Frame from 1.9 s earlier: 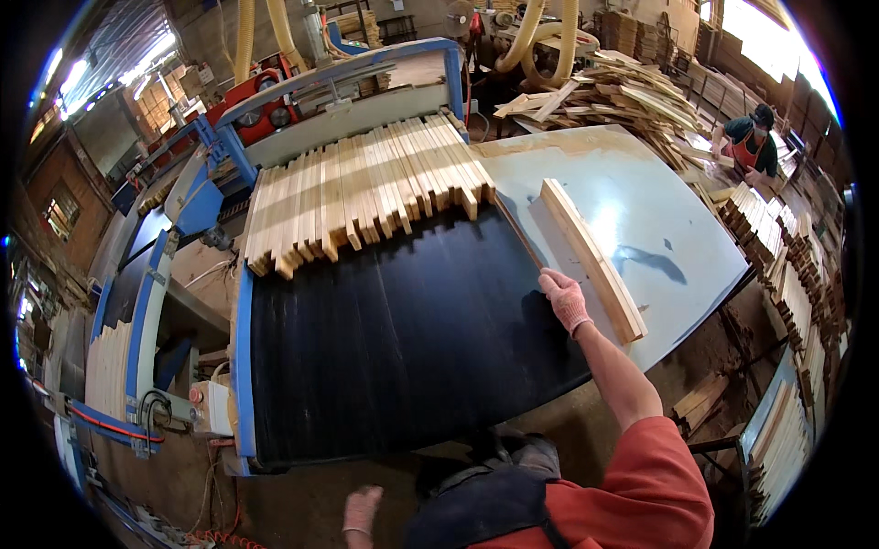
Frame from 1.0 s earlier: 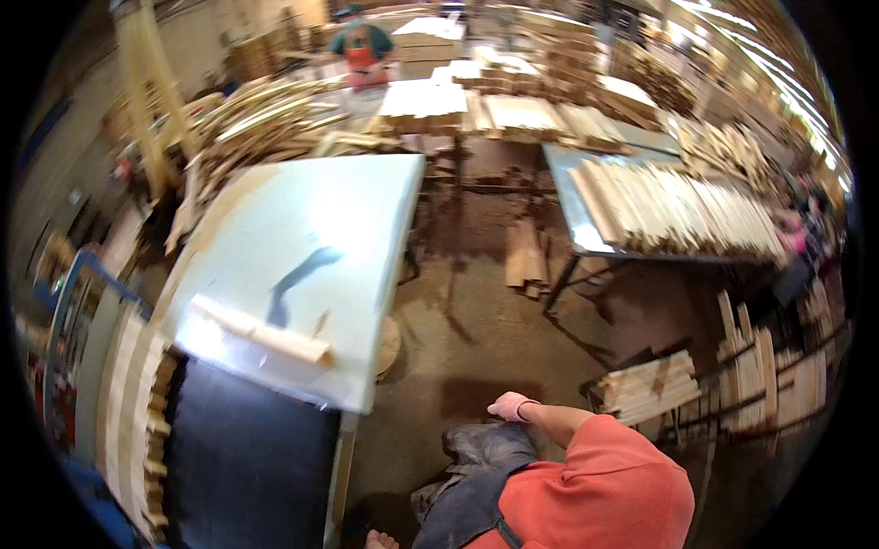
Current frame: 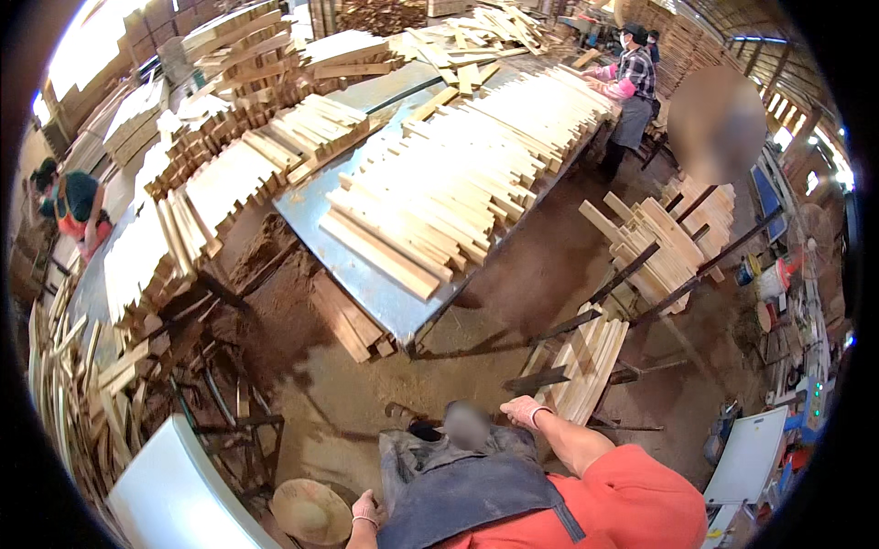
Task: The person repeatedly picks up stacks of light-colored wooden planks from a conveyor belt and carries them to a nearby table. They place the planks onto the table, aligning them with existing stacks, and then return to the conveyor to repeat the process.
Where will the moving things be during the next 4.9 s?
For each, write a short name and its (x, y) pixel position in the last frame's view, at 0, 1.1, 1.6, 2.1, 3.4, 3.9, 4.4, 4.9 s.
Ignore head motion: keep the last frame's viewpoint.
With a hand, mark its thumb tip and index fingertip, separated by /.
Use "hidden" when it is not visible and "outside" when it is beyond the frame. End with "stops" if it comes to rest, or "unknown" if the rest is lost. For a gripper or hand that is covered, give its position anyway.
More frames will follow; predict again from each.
batch of light wooden strips: (405, 213) (411, 205) (397, 209) (389, 221) (238, 445) outside outside outside
left hand: (373, 489)/(374, 495) (384, 272)/(387, 278) (343, 264)/(347, 274) (334, 262)/(319, 277) (260, 521)/(253, 504) outside outside outside
right hand: (503, 408)/(508, 416) (504, 211)/(515, 199) (488, 244)/(490, 236) (446, 198)/(444, 201) (256, 327)/(261, 327) (202, 489)/(205, 487) (175, 521)/(179, 519) outside

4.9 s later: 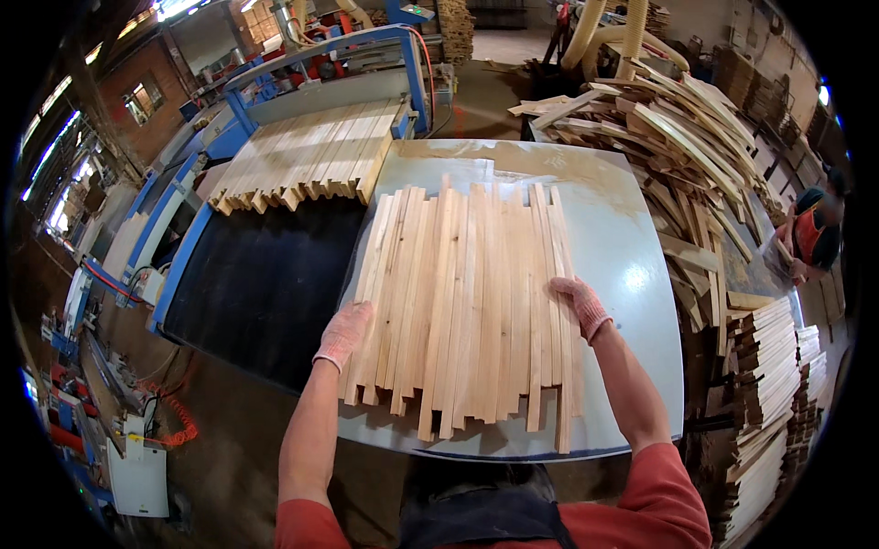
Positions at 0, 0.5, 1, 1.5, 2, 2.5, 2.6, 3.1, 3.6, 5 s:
batch of light wooden strips: (470, 305) (464, 304) (459, 311) (454, 312) (471, 304) (446, 302) stops
narrow set of wooden strips: (368, 285) (376, 290) (383, 294) (384, 296) (390, 286) (390, 286) (390, 286) (390, 286) (390, 286) hidden
small bunch of knotty wooden planks: hidden hidden (414, 299) (415, 300) (420, 294) (420, 294) (418, 294) (411, 285) (430, 369) (512, 505)
left hand: (377, 312)/(370, 302) (370, 290)/(378, 280) (382, 292)/(377, 274) (381, 294)/(380, 274) (389, 336)/(373, 293) (395, 400)/(388, 343) (397, 401)/(388, 342) (391, 406)/(378, 335) (323, 463)/(339, 394) outside
right hand: (558, 281)/(554, 279) (564, 270)/(586, 277) (562, 269)/(588, 279) (563, 268)/(588, 278) (567, 267)/(595, 272) (420, 194)/(428, 185) (410, 191)/(420, 187) (408, 148)/(417, 128) (581, 208)/(606, 176) outside

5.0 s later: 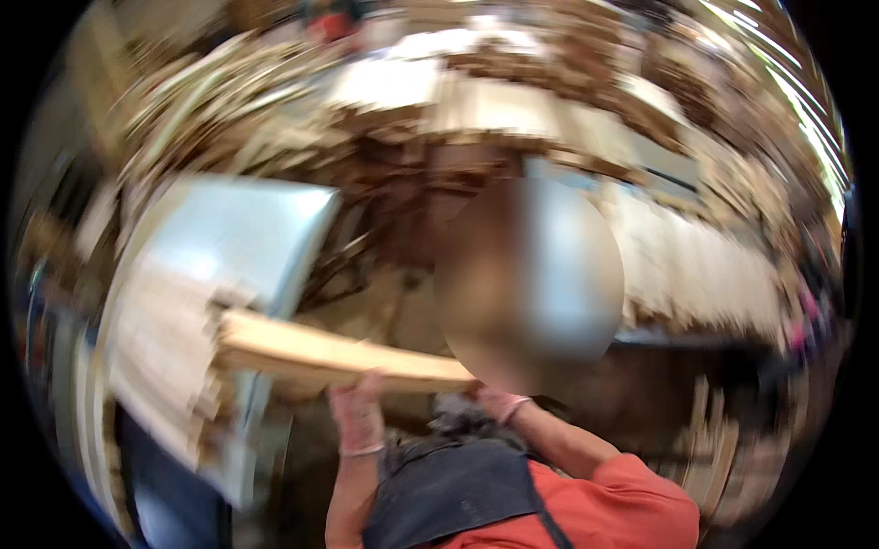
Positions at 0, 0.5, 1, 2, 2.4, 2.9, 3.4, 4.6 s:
batch of light wooden strips: (666, 268) (666, 268) (666, 268) (666, 268) (666, 268) (666, 268) (624, 260) (622, 256)
small bunch of knotty wooden planks: (346, 353) (520, 255) (599, 276) (735, 315) (770, 315) (768, 314) (768, 314) hidden
left hand: (375, 373)/(367, 357) (526, 247)/(537, 251) (607, 252)/(614, 264) (625, 264)/(612, 251) (588, 270)/(580, 285) (618, 274)/(604, 280) (580, 284)/(562, 289) (567, 252)/(562, 247)
right hand: (464, 387)/(463, 373) (539, 373)/(562, 333) (586, 353)/(614, 344) (729, 329)/(723, 329) (764, 323)/(757, 326) (733, 328)/(733, 329) (679, 345)/(677, 344) (665, 289)/(670, 286)

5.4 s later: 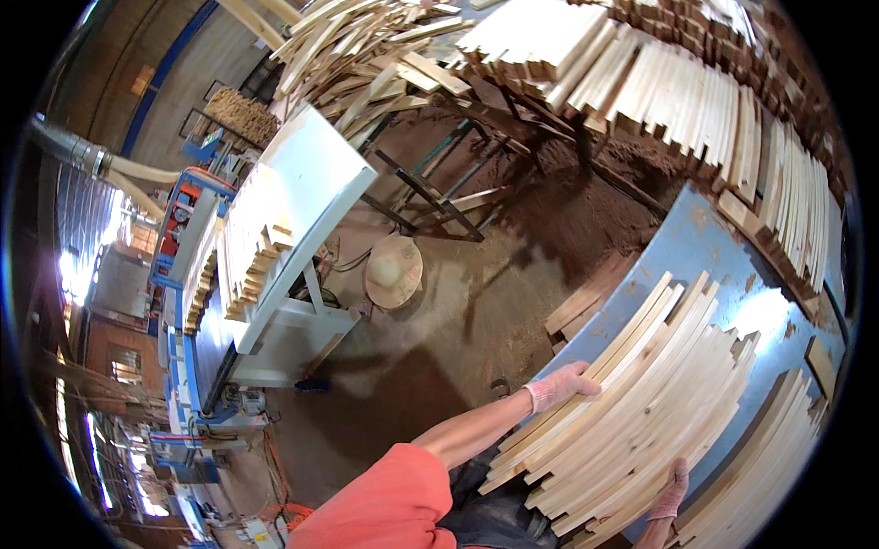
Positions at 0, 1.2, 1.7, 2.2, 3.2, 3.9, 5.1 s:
batch of light wooden strips: (625, 412) (359, 166) (367, 187) (352, 170) (340, 175) (337, 193) (338, 176)
left hand: (599, 390)/(598, 377) (259, 209)/(271, 207) (283, 201)/(297, 213) (288, 183)/(281, 199) (224, 274)/(228, 289) (224, 294)/(224, 306) (225, 282)/(229, 299)
right hand: (685, 461)/(672, 450) (339, 127)/(348, 129) (358, 132)/(362, 137) (342, 124)/(348, 138) (341, 126)/(343, 130) (313, 137)/(343, 140) (336, 115)/(351, 114)

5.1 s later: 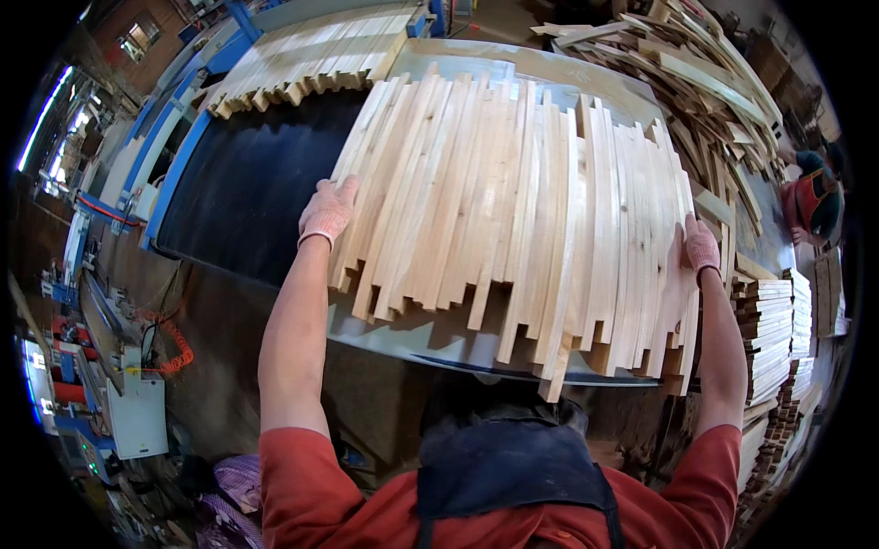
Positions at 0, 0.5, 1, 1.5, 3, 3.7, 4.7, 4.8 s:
batch of light wooden strips: (446, 199) (448, 194) (457, 197) (453, 199) (460, 189) (463, 181) stops
narrow set of wooden strips: (350, 172) (354, 162) (350, 169) (333, 166) (346, 163) (350, 174) stops
left hand: (352, 177)/(328, 189) (335, 169)/(342, 178) (359, 189)/(319, 180) (341, 189)/(309, 173) (353, 188)/(323, 184) (365, 181)/(332, 180) stops
right hand: (693, 216)/(692, 226) (687, 221)/(696, 233) (673, 223)/(696, 228) (669, 223)/(696, 226) (680, 224)/(692, 232) (681, 217)/(696, 215) stops

